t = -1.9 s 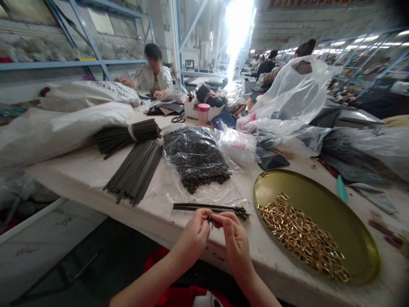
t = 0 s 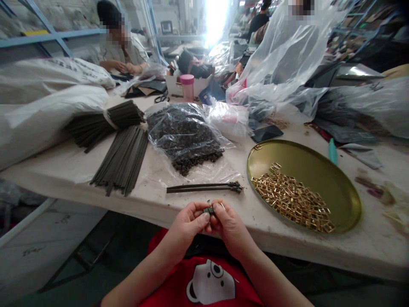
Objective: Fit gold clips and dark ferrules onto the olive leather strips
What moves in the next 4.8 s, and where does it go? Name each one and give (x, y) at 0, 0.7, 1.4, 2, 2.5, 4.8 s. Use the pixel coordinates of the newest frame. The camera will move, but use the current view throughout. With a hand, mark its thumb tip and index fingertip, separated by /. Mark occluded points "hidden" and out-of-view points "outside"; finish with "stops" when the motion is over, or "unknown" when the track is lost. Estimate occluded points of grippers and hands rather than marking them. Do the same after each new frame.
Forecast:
olive leather strip with gold clip: (208, 211) (210, 226) (215, 207) (202, 193) (221, 206) (198, 197)
left hand: (212, 215)/(212, 209) (207, 229)/(214, 215) (215, 210)/(213, 218) (226, 196)/(225, 193) (224, 208)/(226, 213) (140, 175)/(142, 177)
right hand: (214, 204)/(212, 210) (213, 223)/(204, 217) (222, 205)/(214, 201) (241, 184)/(229, 190) (241, 205)/(231, 205) (232, 195)/(228, 184)

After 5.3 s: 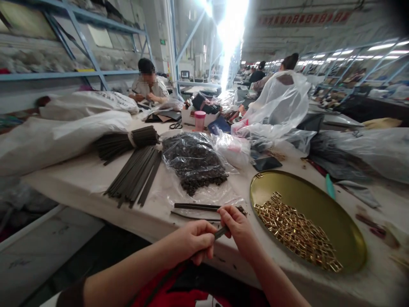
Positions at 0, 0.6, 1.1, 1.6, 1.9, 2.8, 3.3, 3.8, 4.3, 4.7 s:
olive leather strip: (195, 254) (190, 238) (202, 223) (207, 226) (209, 229) (195, 202) (198, 201) (214, 214) (215, 218) (209, 215)
left hand: (212, 239)/(217, 241) (206, 222)/(214, 212) (208, 222)/(217, 214) (209, 230)/(218, 224) (211, 231)/(219, 230) (197, 200)/(200, 203) (202, 197)/(201, 205) (215, 214)/(213, 221) (216, 219)/(215, 226) (207, 216)/(207, 224)
right hand: (223, 210)/(221, 216) (217, 210)/(212, 210) (211, 225)/(210, 235) (220, 220)/(217, 225) (221, 223)/(217, 231) (218, 197)/(216, 200) (219, 185)/(218, 188) (231, 199)/(230, 205) (235, 203)/(237, 211) (226, 196)/(227, 202)

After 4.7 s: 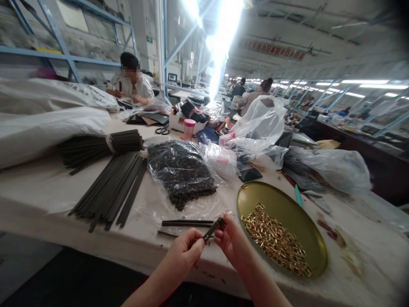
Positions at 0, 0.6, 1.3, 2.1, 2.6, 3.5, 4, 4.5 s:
olive leather strip: (206, 237) (191, 222) (226, 256) (274, 270) (249, 245) (232, 226) (230, 235) (228, 234)
dark ferrule: (220, 222) (204, 214) (239, 252) (277, 270) (250, 242) (236, 222) (232, 231) (231, 231)
gold clip: hidden hidden hidden hidden hidden (250, 226) (239, 232) (240, 232)
left hand: (205, 240)/(203, 248) (189, 226)/(188, 234) (221, 258)/(217, 268) (279, 272)/(259, 248) (259, 255)/(245, 246) (243, 231)/(241, 238) (240, 235)/(237, 242) (240, 237)/(236, 244)
right hand: (222, 215)/(222, 221) (204, 214)/(209, 217) (245, 252)/(243, 247) (283, 276)/(269, 269) (263, 255)/(253, 252) (255, 223)/(248, 228) (241, 235)/(234, 234) (241, 236)/(237, 238)

